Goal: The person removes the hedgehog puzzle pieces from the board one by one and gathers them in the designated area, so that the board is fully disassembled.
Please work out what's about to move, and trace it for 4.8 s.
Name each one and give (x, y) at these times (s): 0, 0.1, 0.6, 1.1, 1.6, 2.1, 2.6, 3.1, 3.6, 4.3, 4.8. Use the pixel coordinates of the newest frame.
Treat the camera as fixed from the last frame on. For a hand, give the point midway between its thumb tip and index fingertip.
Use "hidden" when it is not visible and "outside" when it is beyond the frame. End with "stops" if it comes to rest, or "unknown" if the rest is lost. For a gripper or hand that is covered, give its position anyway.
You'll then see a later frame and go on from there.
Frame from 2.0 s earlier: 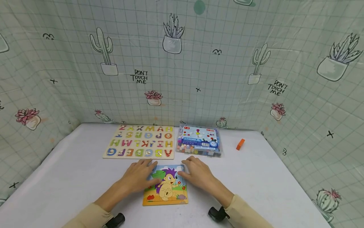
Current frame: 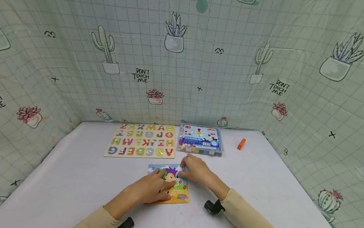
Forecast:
jigsaw piece with cloud and pink butterfly: (178, 171) (178, 171) (179, 170) (179, 171) (180, 171) (180, 171) (179, 171) (184, 170) (195, 168) (197, 169) hidden
right hand: (181, 170) (181, 171) (181, 168) (181, 167) (181, 165) (181, 165) (180, 166) (186, 163) (197, 161) (200, 162) (192, 164)

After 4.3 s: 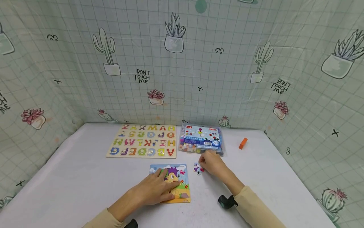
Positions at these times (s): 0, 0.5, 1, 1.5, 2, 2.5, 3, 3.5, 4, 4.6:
jigsaw piece with cloud and pink butterfly: (198, 168) hidden hidden hidden hidden hidden hidden (226, 169) (227, 168) (236, 172)
right hand: (201, 162) (193, 164) (179, 170) (177, 170) (177, 170) (193, 166) (212, 170) (229, 173) (226, 168) (235, 168)

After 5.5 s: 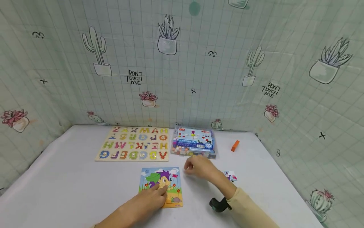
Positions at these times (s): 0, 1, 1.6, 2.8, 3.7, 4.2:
jigsaw piece with purple spikes and green leaves: (160, 174) (160, 174) (161, 171) (201, 171) (215, 174) (215, 175)
right hand: (187, 169) (170, 174) (169, 171) (208, 168) (221, 172) (221, 173)

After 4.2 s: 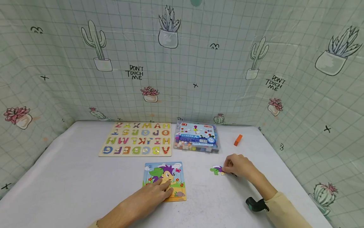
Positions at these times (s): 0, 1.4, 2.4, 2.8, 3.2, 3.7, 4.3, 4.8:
right hand: (224, 168) (183, 165) (156, 167) (157, 167) (157, 168) (157, 167) stops

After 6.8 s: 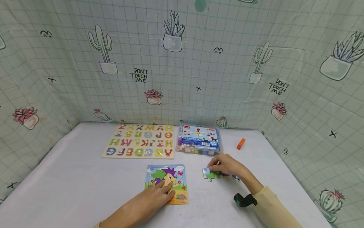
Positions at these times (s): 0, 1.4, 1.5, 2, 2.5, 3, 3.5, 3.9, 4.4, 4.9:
jigsaw piece with red flower and hedgehog paw: (179, 184) (179, 184) (179, 184) (179, 184) (179, 184) (179, 184) (179, 184) (178, 183) (182, 181) (213, 181)
right hand: (209, 167) (187, 178) (183, 180) (175, 182) (177, 180) (178, 180) (178, 178) (179, 176) (187, 174) (214, 176)

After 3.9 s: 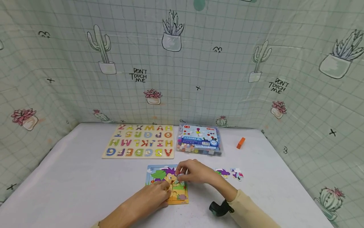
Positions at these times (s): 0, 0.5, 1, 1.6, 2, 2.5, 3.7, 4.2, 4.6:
jigsaw piece with red flower and hedgehog paw: (179, 182) (182, 180) (213, 181) (243, 188) stops
left hand: (171, 198) (171, 199) (178, 199) (181, 199) (182, 202) (182, 201) (179, 203) stops
right hand: (179, 176) (187, 174) (214, 175) (245, 184) (245, 182) (242, 178) (174, 176) (162, 173) (163, 174)

